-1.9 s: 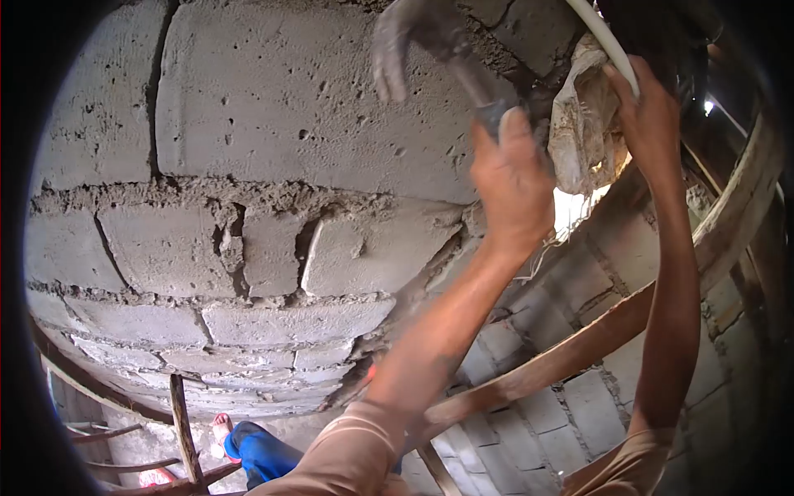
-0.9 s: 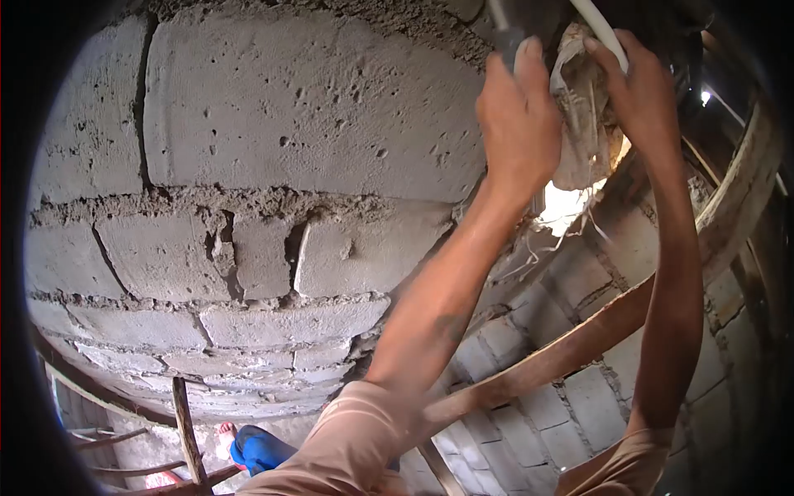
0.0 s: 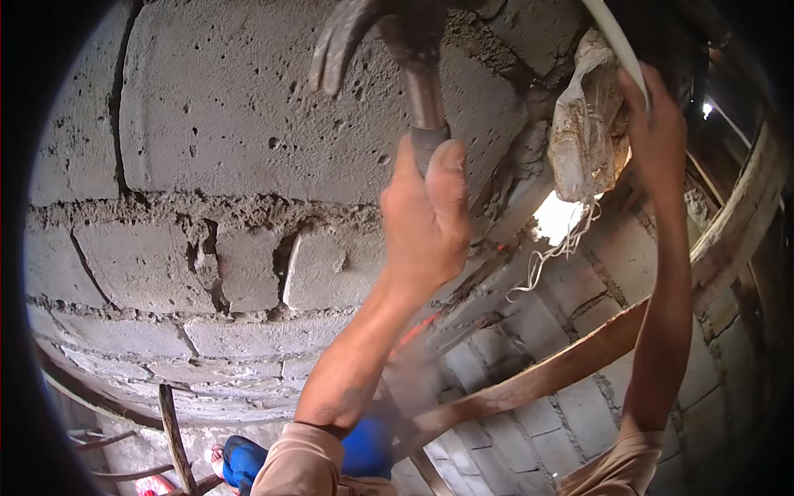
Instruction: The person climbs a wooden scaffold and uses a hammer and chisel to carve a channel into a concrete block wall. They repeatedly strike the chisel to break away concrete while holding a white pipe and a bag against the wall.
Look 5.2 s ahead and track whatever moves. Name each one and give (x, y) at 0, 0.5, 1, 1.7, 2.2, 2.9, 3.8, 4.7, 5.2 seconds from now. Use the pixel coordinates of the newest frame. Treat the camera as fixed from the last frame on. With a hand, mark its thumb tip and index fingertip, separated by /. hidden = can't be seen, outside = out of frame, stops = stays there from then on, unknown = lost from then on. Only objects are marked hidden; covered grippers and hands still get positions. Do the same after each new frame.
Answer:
steel claw hammer: (426, 105) (548, 23) (464, 49) (224, 374) (209, 401) (196, 421) (237, 390) (237, 234) outside
white pipe with nail chisel: (636, 77) (643, 73) (637, 92) (646, 85) (648, 59) (640, 63) (640, 98) (637, 121) (657, 118)
dirty woven sack: (588, 124) (604, 122) (595, 131) (589, 116) (593, 117) (589, 119) (598, 126) (623, 128) (618, 140)
left hand: (452, 151)/(449, 157) (564, 52)/(562, 86) (492, 128)/(485, 126) (233, 399)/(249, 405) (218, 421)/(229, 432) (204, 438)/(217, 446) (249, 417)/(253, 422) (250, 307)/(237, 307) (663, 17)/outside
right hand: (625, 70)/(630, 66) (628, 67)/(633, 61) (628, 88)/(629, 78) (646, 102)/(650, 83) (649, 66)/(654, 53) (643, 77)/(653, 69) (630, 90)/(634, 75) (632, 113)/(636, 99) (654, 110)/(653, 100)

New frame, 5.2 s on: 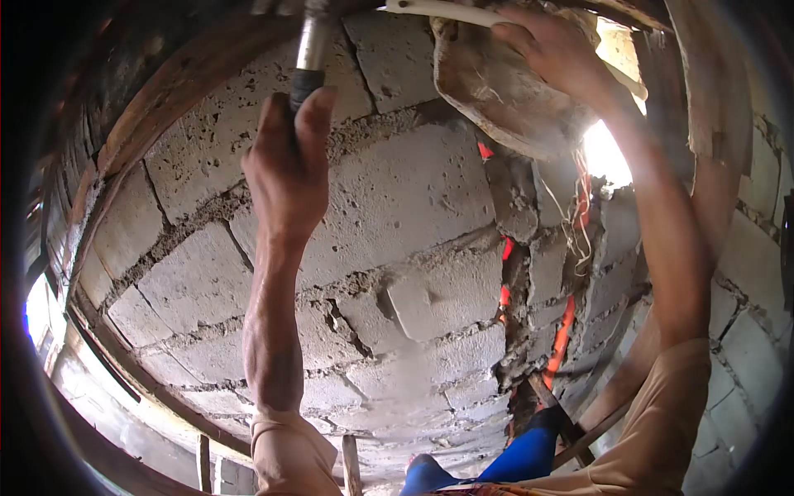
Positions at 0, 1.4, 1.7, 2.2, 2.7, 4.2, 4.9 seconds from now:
steel claw hammer: (311, 52) (289, 201) (321, 134) (165, 282) (238, 284) (270, 402) (291, 415)
white pipe with nail chisel: (521, 27) (496, 46) (501, 24) (504, 28) (507, 33) (517, 27) (500, 19)
dirty woven sack: (515, 84) (516, 69) (511, 67) (514, 90) (511, 84) (519, 86) (519, 81)
left hand: (306, 109)/(307, 118) (311, 232)/(330, 234) (347, 146)/(346, 152) (186, 301)/(240, 262) (254, 303)/(289, 294) (281, 409)/(297, 416) (299, 425)/(312, 433)
right hand: (502, 31)/(506, 18) (459, 51)/(487, 43) (456, 35)/(483, 14) (455, 14)/(492, 16) (472, 33)/(496, 27) (482, 22)/(491, 14) (473, 29)/(483, 8)

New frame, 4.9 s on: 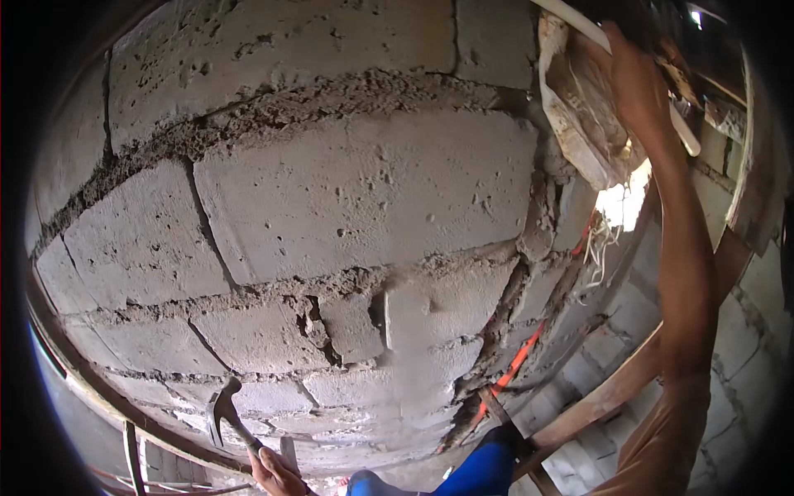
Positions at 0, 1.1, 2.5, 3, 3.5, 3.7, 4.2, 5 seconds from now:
steel claw hammer: (244, 434) (266, 377) hidden hidden (255, 370) (259, 370) (275, 364) (259, 370)
white pipe with nail chisel: (618, 50) (685, 387) hidden hidden (564, 410) (557, 375) (594, 299) (618, 282)
left hand: (258, 448)/(272, 456) (291, 371)/(289, 366) unknown
right hand: (591, 44)/(602, 30) (712, 384)/(697, 359) unknown

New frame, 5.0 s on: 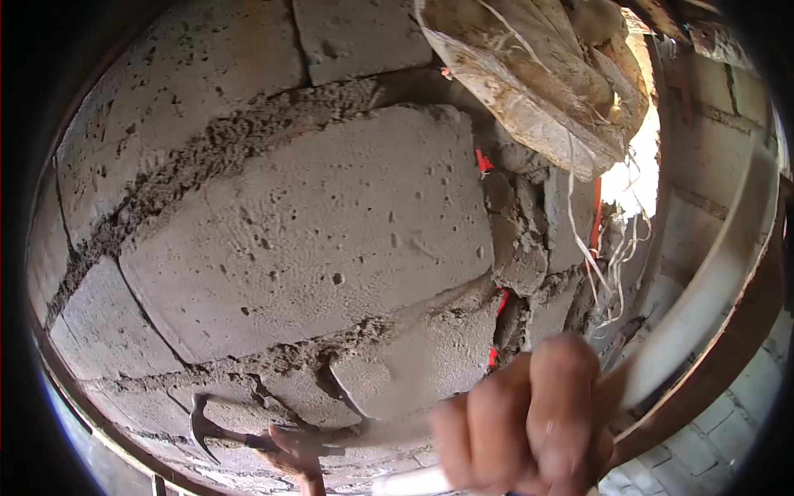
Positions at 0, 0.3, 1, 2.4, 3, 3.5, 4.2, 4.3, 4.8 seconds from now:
steel claw hammer: (239, 438) (242, 435) (218, 440) hidden hidden hidden hidden hidden outside
white pipe with nail chisel: (608, 397) (594, 205) (547, 4) outside outside outside outside outside outside
dirty woven sack: (543, 77) (543, 77) (537, 47) (546, 45) (548, 43) (551, 47) (540, 57) (545, 48) (558, 45)
left hand: (270, 428)/(269, 433) (271, 429)/(262, 430) (221, 460)/(251, 454) unknown
right hand: (615, 461)/(548, 421) (609, 302)/(548, 294) (538, 5)/(570, 46) outside outside outside outside outside outside

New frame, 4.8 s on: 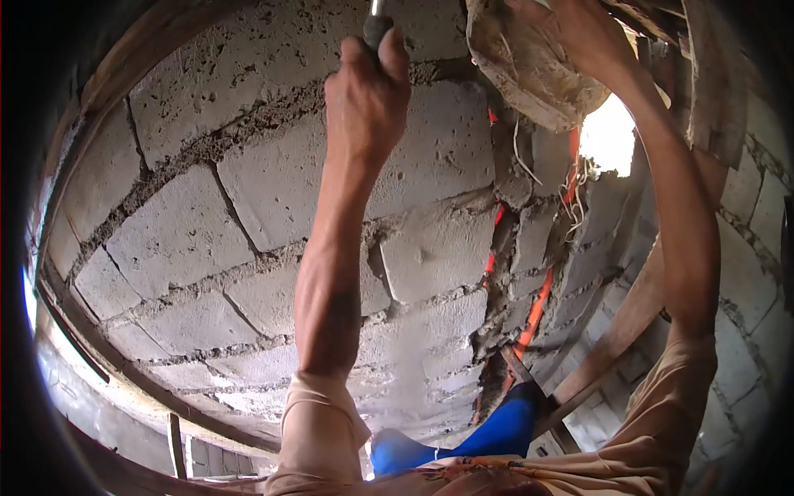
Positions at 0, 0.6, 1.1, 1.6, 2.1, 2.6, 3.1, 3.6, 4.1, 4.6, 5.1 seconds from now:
steel claw hammer: (377, 15) (352, 30) (380, 9) (331, 19) outside (408, 0) (309, 50) (293, 104) (341, 70) (411, 13) (339, 13)
white pipe with nail chisel: (546, 6) (542, 5) (540, 3) (542, 23) (537, 25) (523, 40) (540, 37) (541, 44) (533, 48) (538, 41) (533, 30)
left hand: (376, 42)/(372, 57) (385, 53)/(379, 54) (395, 33)/(385, 52) (353, 39)/(355, 60) outside (410, 32)/(385, 41) (323, 84)/(328, 104) (311, 138)/(317, 144) (354, 109)/(354, 125) (424, 32)/(392, 46) (354, 46)/(348, 69)
right hand: (514, 3)/outside (520, 19)/(523, 4) (521, 8)/outside (525, 30)/(542, 33) (516, 28)/(527, 37) (499, 43)/(524, 43) (531, 43)/(545, 55) (530, 52)/(541, 54) (518, 54)/(537, 56) (526, 50)/(540, 46) (516, 32)/(532, 36)

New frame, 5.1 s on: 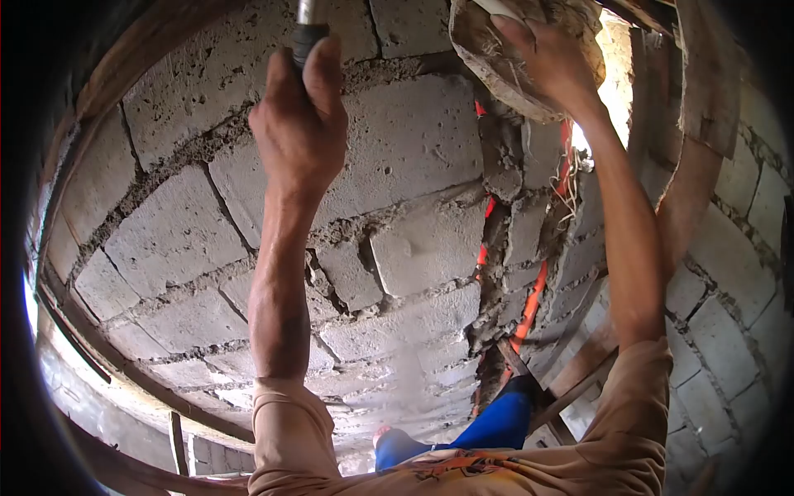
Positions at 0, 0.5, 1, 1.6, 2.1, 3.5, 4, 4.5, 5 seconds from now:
steel claw hammer: (311, 15) (334, 10) (363, 11) (293, 33) (293, 81) (414, 116) (374, 47) (380, 78) (351, 60)
white pipe with nail chisel: (516, 21) (519, 12) (510, 16) (515, 26) (510, 28) (523, 35) (534, 22) (539, 16) (534, 8)
left hand: (324, 46)/(325, 68) (350, 18)/(337, 29) (370, 24)/(355, 46) (305, 62)/(312, 92) (305, 114)/(314, 132) (389, 127)/(342, 111) (356, 49)/(324, 39) (359, 80)/(318, 63) (330, 78)/(290, 75)
right hand: (497, 23)/(516, 27) (496, 8)/(513, 17) (481, 14)/(505, 4) (495, 27)/(526, 36) (503, 37)/(526, 58) (512, 39)/(537, 39) (525, 33)/(541, 24) (529, 25)/(545, 7) (529, 23)/(544, 11)

